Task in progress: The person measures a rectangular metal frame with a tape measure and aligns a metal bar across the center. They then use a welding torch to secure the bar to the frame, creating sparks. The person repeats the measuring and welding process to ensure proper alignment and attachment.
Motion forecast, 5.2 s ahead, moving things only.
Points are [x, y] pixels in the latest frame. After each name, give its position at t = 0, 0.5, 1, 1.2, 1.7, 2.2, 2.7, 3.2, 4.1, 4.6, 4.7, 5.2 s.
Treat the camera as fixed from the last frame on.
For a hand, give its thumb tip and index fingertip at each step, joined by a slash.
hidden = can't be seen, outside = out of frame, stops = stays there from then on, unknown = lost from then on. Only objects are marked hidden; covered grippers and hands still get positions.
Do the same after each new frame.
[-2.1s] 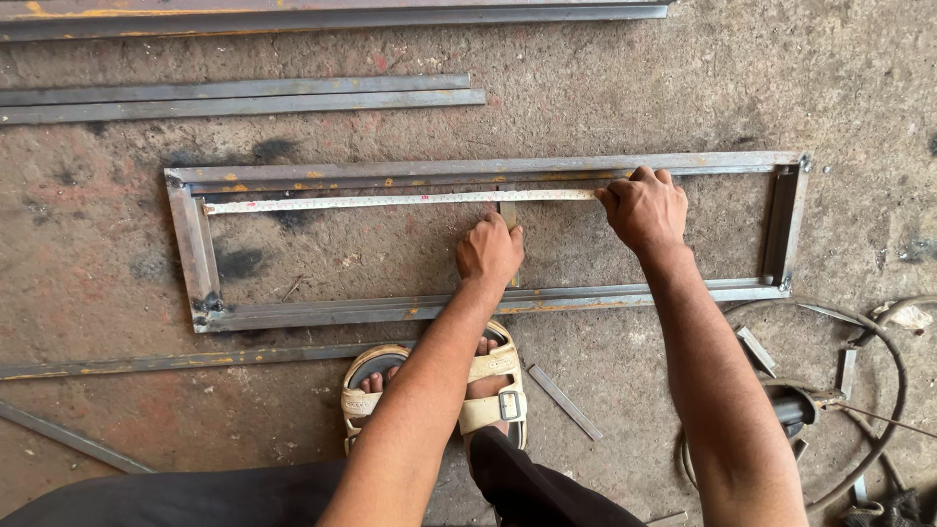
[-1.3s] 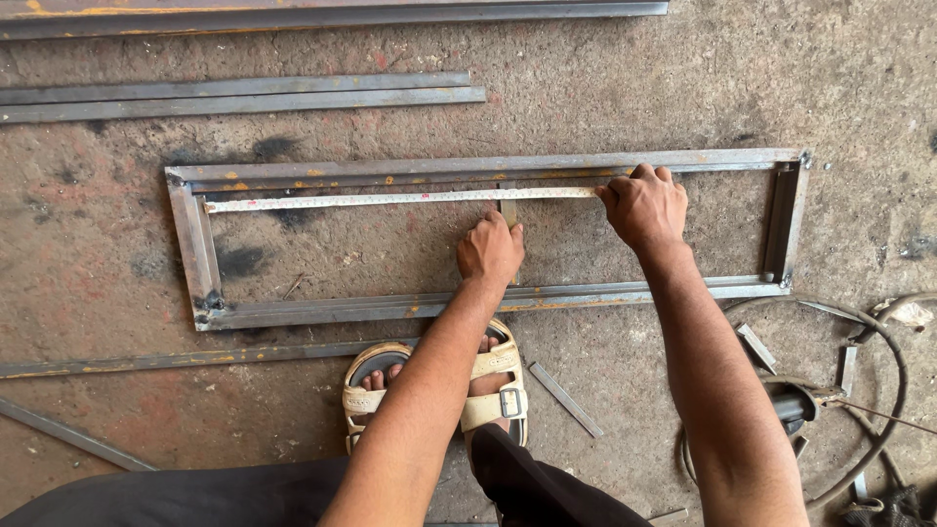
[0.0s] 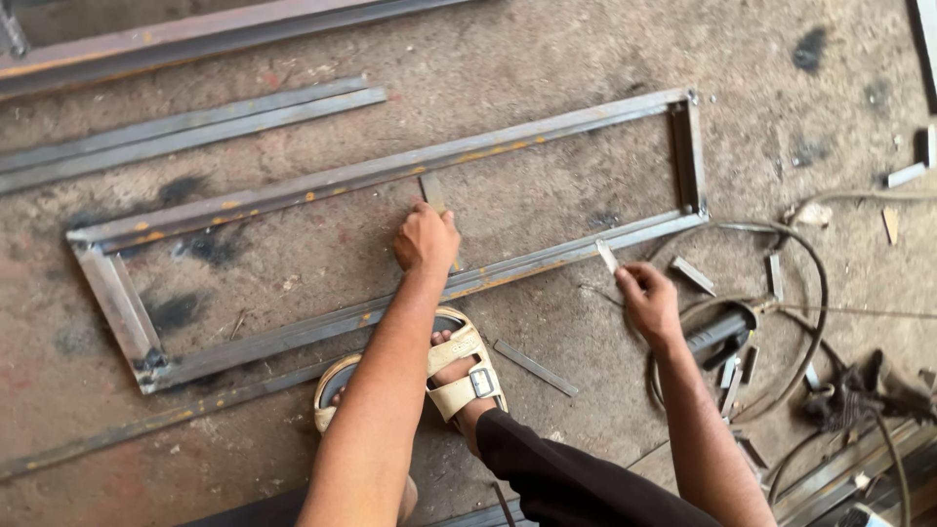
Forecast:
tape measure: [630, 281] [600, 320] [570, 359] stops
short flat metal crossbar: [442, 220] [449, 216] [458, 209] [463, 213] [451, 191] [450, 220] [450, 220] [450, 220] [431, 209] stops
left hand: [448, 216]/[424, 218] [460, 203]/[430, 206] [468, 202]/[441, 208] [473, 199]/[444, 201] [472, 181]/[426, 171] [226, 248]/[215, 257] [244, 308]/[234, 303] [393, 257]/[394, 255] [435, 186]/[407, 190] [441, 190]/[406, 193] [440, 191]/[406, 193] [431, 191]/[412, 195]
right hand: [620, 275]/[621, 274] [579, 337]/[589, 338] [716, 355]/[722, 356] [741, 378]/[745, 376] [660, 297]/[664, 291] [585, 249]/[589, 241] [567, 267]/[574, 252] [457, 242]/[445, 223] [474, 282]/[462, 270] [459, 293]/[454, 277] [459, 292]/[454, 277] [497, 228]/[489, 225]

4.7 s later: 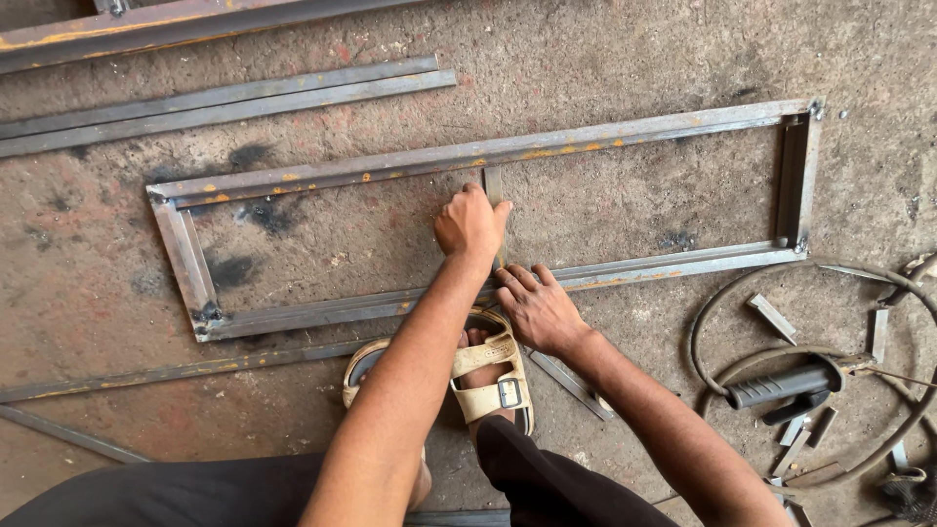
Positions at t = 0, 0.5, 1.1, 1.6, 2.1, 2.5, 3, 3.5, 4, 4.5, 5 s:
tape measure: [606, 404] [606, 404] [606, 404] [606, 404] [606, 404] [614, 358] [601, 250] [680, 179] [628, 174] [621, 175] [619, 175]
left hand: [507, 203]/[474, 201] [499, 201]/[480, 203] [503, 199]/[480, 204] [504, 199]/[482, 198] [511, 199]/[483, 202] [558, 259]/[548, 266] [493, 242]/[494, 240] [482, 235]/[463, 240] [536, 230]/[495, 216] [520, 224]/[491, 219] [517, 223]/[495, 222]
right hand: [510, 309]/[509, 293] [559, 251]/[551, 246] [517, 182]/[517, 162] [538, 181]/[540, 164] [601, 399]/[618, 369] [605, 367]/[619, 333] [591, 263]/[585, 239] [653, 183]/[671, 175] [608, 173]/[624, 169] [594, 178]/[610, 171] [593, 176]/[609, 172]

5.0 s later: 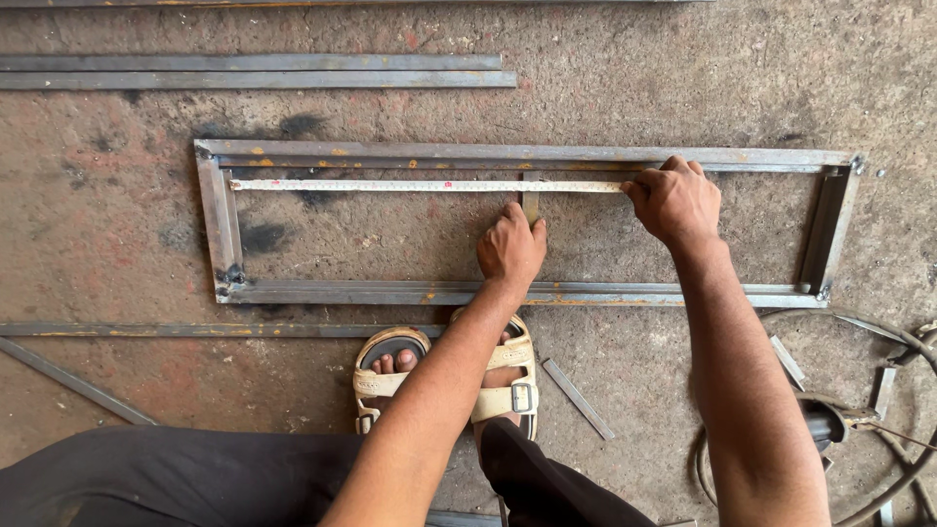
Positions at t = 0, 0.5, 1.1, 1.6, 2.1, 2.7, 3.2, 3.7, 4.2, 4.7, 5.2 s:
tape measure: [651, 187] [651, 185] [653, 182] [654, 184] [654, 183] [721, 302] [671, 354] [629, 396] stops
right hand: [623, 186]/[638, 184] [622, 186]/[639, 185] [624, 181]/[640, 181] [624, 182]/[640, 183] [624, 183]/[639, 181] [698, 293]/[707, 291] [648, 384]/[658, 378] [575, 194]/[571, 179] [569, 191]/[570, 185] [566, 188]/[568, 184] [545, 203]/[544, 166]

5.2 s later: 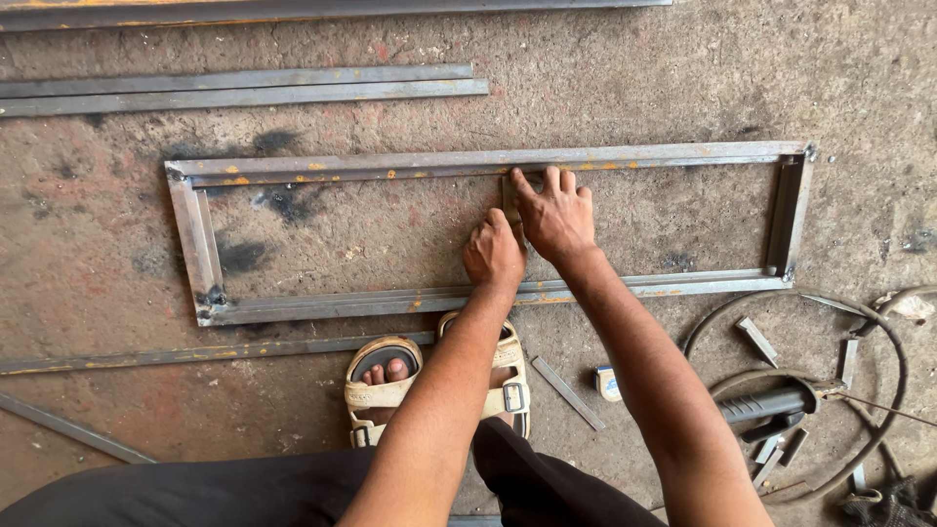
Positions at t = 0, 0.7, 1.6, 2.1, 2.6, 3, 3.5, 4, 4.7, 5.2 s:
welding electrode holder: [772, 404] [859, 425] [876, 407] [648, 356] [622, 338] [623, 339] [639, 336] [848, 487] [871, 469] [871, 469]
metal strip on ground cable: [834, 305] [834, 305] [834, 305] [834, 305] [834, 305] [834, 305] [834, 305] [834, 305] [869, 328] [904, 330]
right hand: [520, 205]/[516, 169] [801, 399]/[877, 424] [827, 413]/[847, 413] [644, 365]/[635, 343] [616, 338]/[619, 315] [615, 336]/[617, 316] [648, 321]/[629, 313] [857, 468]/[850, 472] [814, 327]/[825, 308] [843, 313]/[844, 303]

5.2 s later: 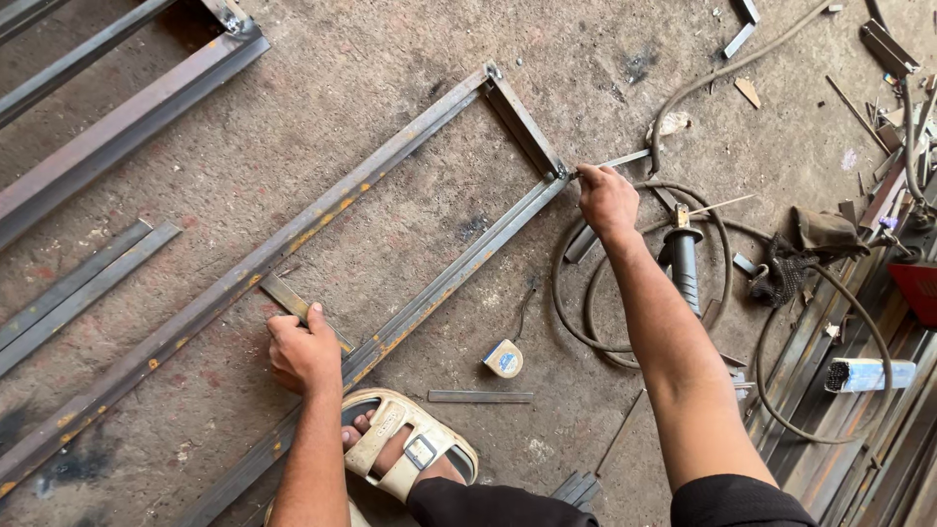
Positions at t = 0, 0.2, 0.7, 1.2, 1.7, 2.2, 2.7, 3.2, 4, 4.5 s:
welding electrode holder: [681, 263] [681, 263] [688, 294] [631, 314] [638, 316] [614, 315] [636, 315] [633, 324] [617, 324] [605, 318]
right hand: [584, 176]/[580, 168] [632, 184]/[634, 172] [669, 278]/[717, 259] [609, 289]/[633, 272] [624, 283]/[636, 283] [583, 309]/[621, 275] [632, 277]/[628, 287] [619, 293]/[634, 286] [601, 304]/[618, 285] [572, 309]/[604, 280]

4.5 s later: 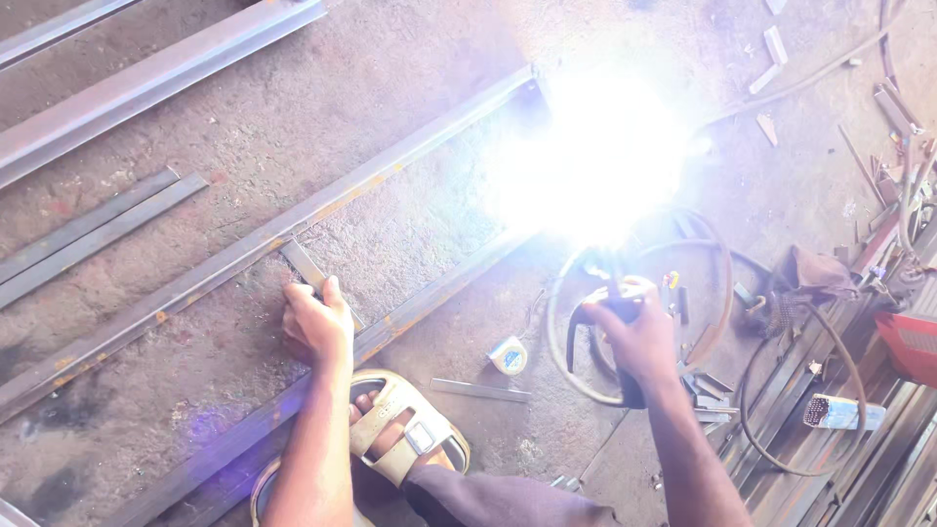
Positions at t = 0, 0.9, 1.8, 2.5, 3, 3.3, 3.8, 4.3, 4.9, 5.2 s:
welding electrode holder: [621, 319] [629, 306] [426, 348] [435, 347] [422, 350] [422, 348] [420, 348] [425, 344] stops
right hand: [590, 307]/[624, 282] [605, 287]/[622, 270] [392, 360]/[396, 317] [407, 350]/[412, 303] [389, 363]/[394, 318] [389, 364]/[396, 315] [387, 366]/[396, 315] [392, 361]/[402, 311] [392, 367]/[399, 325] [398, 369]/[404, 323]

